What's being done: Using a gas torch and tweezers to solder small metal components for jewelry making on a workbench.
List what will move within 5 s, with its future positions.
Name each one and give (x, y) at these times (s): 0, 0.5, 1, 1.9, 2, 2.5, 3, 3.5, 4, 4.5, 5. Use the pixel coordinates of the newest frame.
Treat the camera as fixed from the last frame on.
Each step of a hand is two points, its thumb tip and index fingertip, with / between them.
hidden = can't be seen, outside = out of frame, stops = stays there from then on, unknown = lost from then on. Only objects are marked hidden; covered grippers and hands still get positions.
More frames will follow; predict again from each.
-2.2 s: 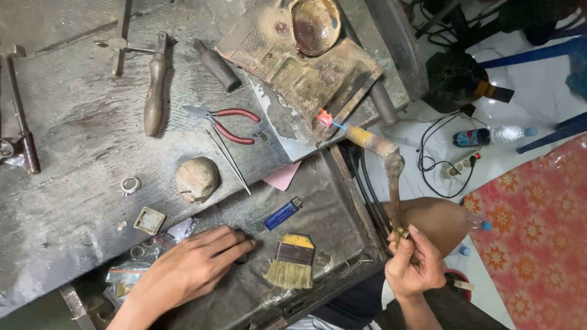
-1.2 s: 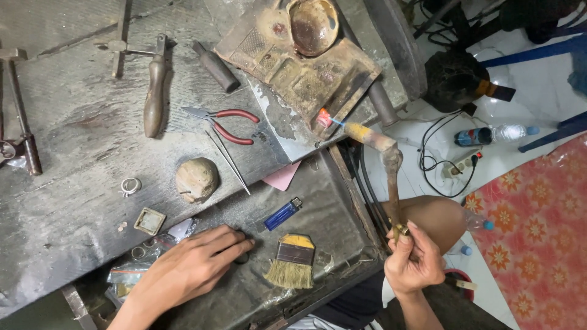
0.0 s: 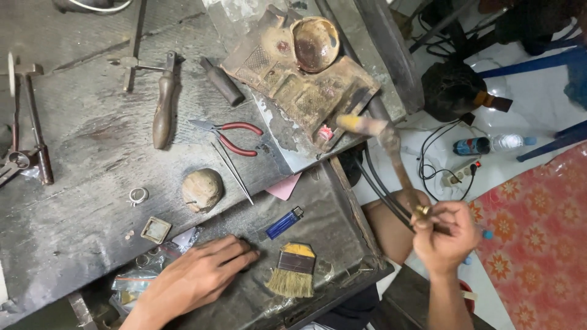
gas torch with brass valve: (393, 152) outside outside outside stops
small metal scissors: hidden hidden hidden (209, 270) (209, 270) (209, 270) (211, 268) (200, 286) (179, 277) (171, 277) (174, 279)
small flat piece of solder: (129, 235) (129, 235) (129, 235) hidden hidden hidden (148, 253) (139, 258) (156, 256) (151, 258) (156, 258)
left hand: (239, 271)/(257, 252) (241, 280)/(263, 261) (249, 292)/(263, 274) (131, 281)/(127, 270) (130, 285)/(129, 282) (120, 287)/(121, 283) (133, 265)/(135, 257) (125, 267)/(126, 265) (143, 274)/(144, 267) (139, 272)/(134, 263) (150, 275)/(143, 266)
right hand: (428, 208)/(433, 211) outside outside (247, 225)/(245, 210) (234, 223)/(231, 207) (244, 272)/(236, 260) (270, 269)/(233, 251) (233, 280)/(215, 274) (181, 308)/(208, 265) (179, 309)/(211, 266) (178, 298)/(218, 272)

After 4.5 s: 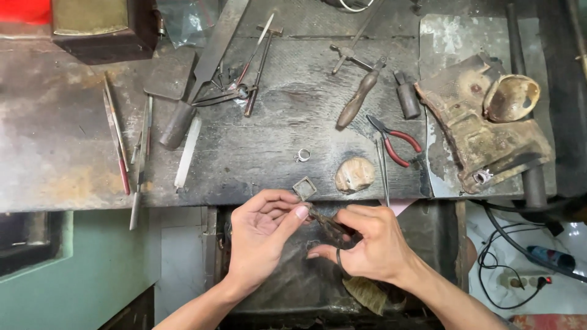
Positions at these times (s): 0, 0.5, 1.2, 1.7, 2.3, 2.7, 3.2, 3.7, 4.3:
small metal scissors: (330, 227) (330, 230) (312, 227) (304, 229) (340, 258) stops
small flat piece of solder: (307, 205) (307, 208) (293, 209) (276, 188) (257, 165) (257, 165) (256, 168) (259, 168) hidden
left hand: (305, 211)/(299, 203) (308, 218)/(302, 208) (290, 215)/(300, 208) (254, 180)/(259, 174) (249, 172)/(254, 166) stops
right hand: (308, 257)/(346, 236) (309, 248)/(353, 243) (295, 249)/(334, 239) (293, 251)/(319, 234) (305, 271)/(264, 256) (290, 272)/(258, 254) (279, 282)/(286, 277) (411, 187)/(413, 186) (412, 192)/(411, 189)

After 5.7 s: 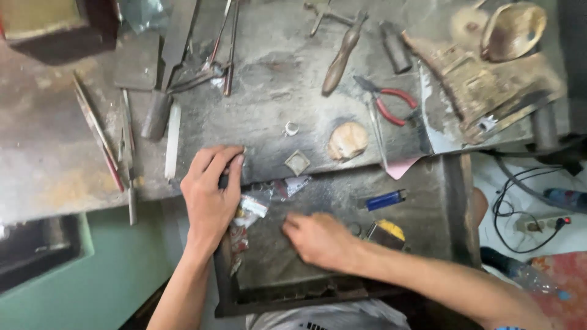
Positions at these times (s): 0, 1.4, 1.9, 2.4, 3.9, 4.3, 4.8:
right hand: (302, 235)/(295, 235) (297, 241)/(288, 233) (301, 237)/(285, 230) (294, 228)/(299, 226) (272, 227)/(284, 224) (280, 230)/(278, 229) (352, 190)/(354, 185)

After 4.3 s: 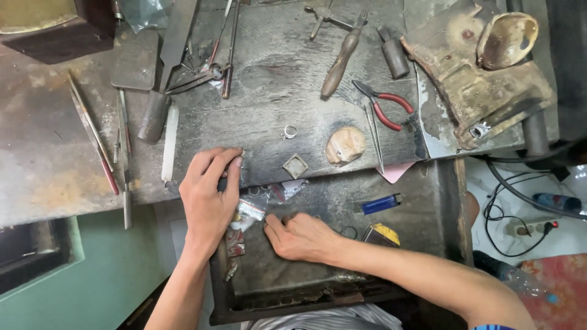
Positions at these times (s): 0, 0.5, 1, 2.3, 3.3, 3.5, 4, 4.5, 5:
steel tweezers: (374, 139) (374, 139) (374, 139) (439, 176) (424, 166) (423, 167) (457, 174) (509, 161) (505, 161)
left hand: (236, 155)/(241, 150) (235, 155)/(239, 151) (236, 155)/(242, 151) (213, 149)/(209, 144) (218, 150)/(212, 149) (216, 149)/(213, 149) (215, 152)/(211, 149) (208, 150)/(205, 146) (208, 149)/(206, 147)
right hand: (277, 234)/(275, 232) (350, 194)/(352, 189) (410, 156)/(407, 154) (428, 180)/(436, 170) (419, 168)/(425, 162) (420, 170)/(426, 163) (451, 172)/(456, 170) (501, 158)/(505, 158) (497, 157)/(501, 157)

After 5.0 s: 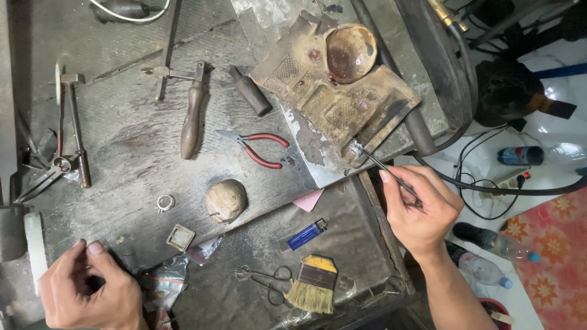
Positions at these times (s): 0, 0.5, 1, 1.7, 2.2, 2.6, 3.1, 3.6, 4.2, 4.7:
gas torch with brass valve: (437, 6) (437, 6) (437, 6) (437, 6) (437, 6) (437, 6) (437, 6) outside outside (444, 147)
steel tweezers: (392, 175) (394, 177) (395, 178) (395, 178) (396, 178) (398, 179) (261, 182) stops
left hand: (89, 244)/(83, 243) (90, 245)/(84, 245) (90, 245)/(84, 245) (91, 245)/(84, 246) (91, 244)/(85, 245) (92, 243)/(85, 246) (85, 246)/(65, 247) (184, 278)/(160, 289) outside/(382, 323) (502, 259)/(509, 217)
right hand: (385, 171)/(390, 170) (388, 173)/(392, 172) (391, 174)/(393, 174) (388, 174)/(392, 173) (389, 173)/(393, 174) (390, 175)/(396, 175) (272, 204)/(270, 187) (437, 37)/(461, 36) (446, 10)/(466, 32) (467, 238)/(467, 245)

